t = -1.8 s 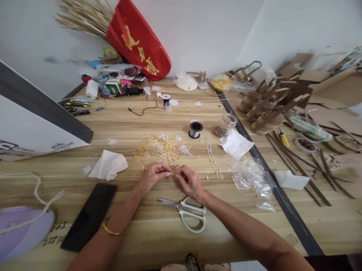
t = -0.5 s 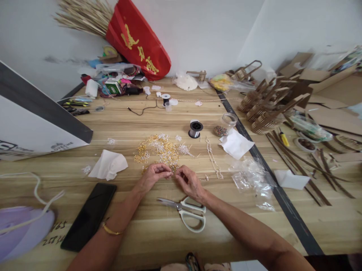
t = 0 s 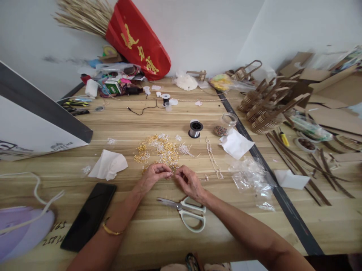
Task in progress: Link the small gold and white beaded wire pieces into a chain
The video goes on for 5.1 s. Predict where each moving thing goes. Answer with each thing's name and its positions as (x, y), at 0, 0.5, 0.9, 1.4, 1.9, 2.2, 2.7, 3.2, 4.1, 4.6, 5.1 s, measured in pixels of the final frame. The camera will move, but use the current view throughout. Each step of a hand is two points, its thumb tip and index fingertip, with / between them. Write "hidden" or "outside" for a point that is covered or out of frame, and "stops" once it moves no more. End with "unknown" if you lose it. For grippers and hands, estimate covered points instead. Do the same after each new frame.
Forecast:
right hand: (177, 176)/(176, 177) (176, 176)/(176, 178) (176, 176)/(176, 178) (176, 176)/(176, 178) (176, 176)/(175, 177) (176, 177)/(175, 177) (175, 179)/(174, 175) (174, 183)/(174, 175) (178, 176)/(176, 177) (180, 172)/(180, 173) (180, 171)/(179, 168)

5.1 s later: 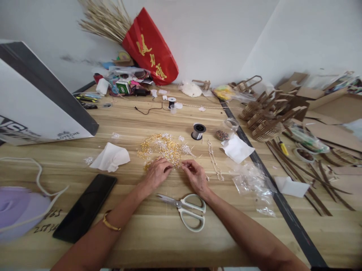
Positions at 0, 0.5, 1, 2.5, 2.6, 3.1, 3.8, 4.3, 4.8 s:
gold and white beaded wire chain: (179, 166) (185, 163) (186, 162) (184, 162) (184, 164) (181, 166) stops
left hand: (172, 168)/(173, 170) (174, 169)/(176, 169) (178, 167)/(178, 169) (180, 160)/(179, 160) (181, 160)/(180, 159) (181, 166)/(180, 165) (178, 166)/(178, 167) stops
right hand: (183, 167)/(182, 164) (188, 162)/(188, 164) (189, 162)/(188, 164) (187, 163)/(185, 165) (186, 164)/(185, 166) (184, 167)/(183, 169) (183, 168)/(181, 171) stops

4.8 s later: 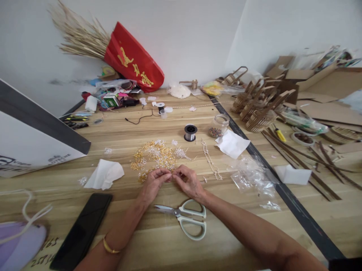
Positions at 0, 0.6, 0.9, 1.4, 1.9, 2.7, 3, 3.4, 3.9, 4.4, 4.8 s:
left hand: (171, 176)/(171, 174) (170, 174)/(169, 176) (171, 175)/(170, 177) (171, 174)/(169, 176) (171, 175)/(170, 177) (171, 174)/(170, 176) (170, 173)/(170, 176) (153, 162)/(152, 162) (156, 165)/(157, 166) (163, 165)/(164, 168) (161, 167)/(161, 170)

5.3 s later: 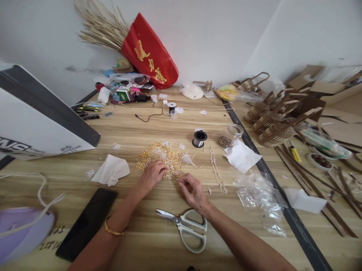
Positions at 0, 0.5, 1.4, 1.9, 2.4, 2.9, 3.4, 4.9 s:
small beaded wire piece: hidden hidden (167, 168) (168, 169) (167, 168) (170, 169) (175, 173) (177, 179)
left hand: (166, 170)/(168, 171) (169, 171)/(168, 173) (166, 168)/(166, 171) (166, 170)/(166, 172) (166, 170)/(167, 169) (170, 172)/(171, 171) (176, 175)/(176, 173) (178, 182)/(177, 181)

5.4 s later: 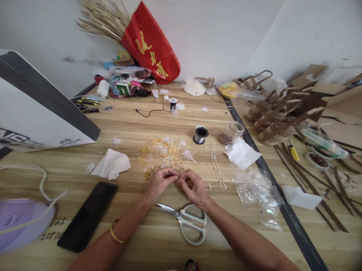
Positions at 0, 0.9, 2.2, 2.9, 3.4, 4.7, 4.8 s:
right hand: (181, 180)/(180, 181) (181, 180)/(180, 182) (181, 179)/(180, 180) (181, 179)/(180, 180) (179, 182)/(178, 173) (180, 178)/(178, 180) (181, 178)/(179, 180)

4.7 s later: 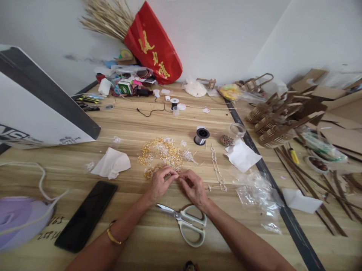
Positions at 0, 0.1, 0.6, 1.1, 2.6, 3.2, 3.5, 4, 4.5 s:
left hand: (178, 175)/(177, 178) (178, 175)/(177, 178) (163, 162)/(165, 163) (159, 165)/(159, 166) (153, 177)/(158, 169) (158, 172)/(165, 164) (160, 170)/(164, 169) (165, 170)/(166, 171) (167, 169)/(169, 169)

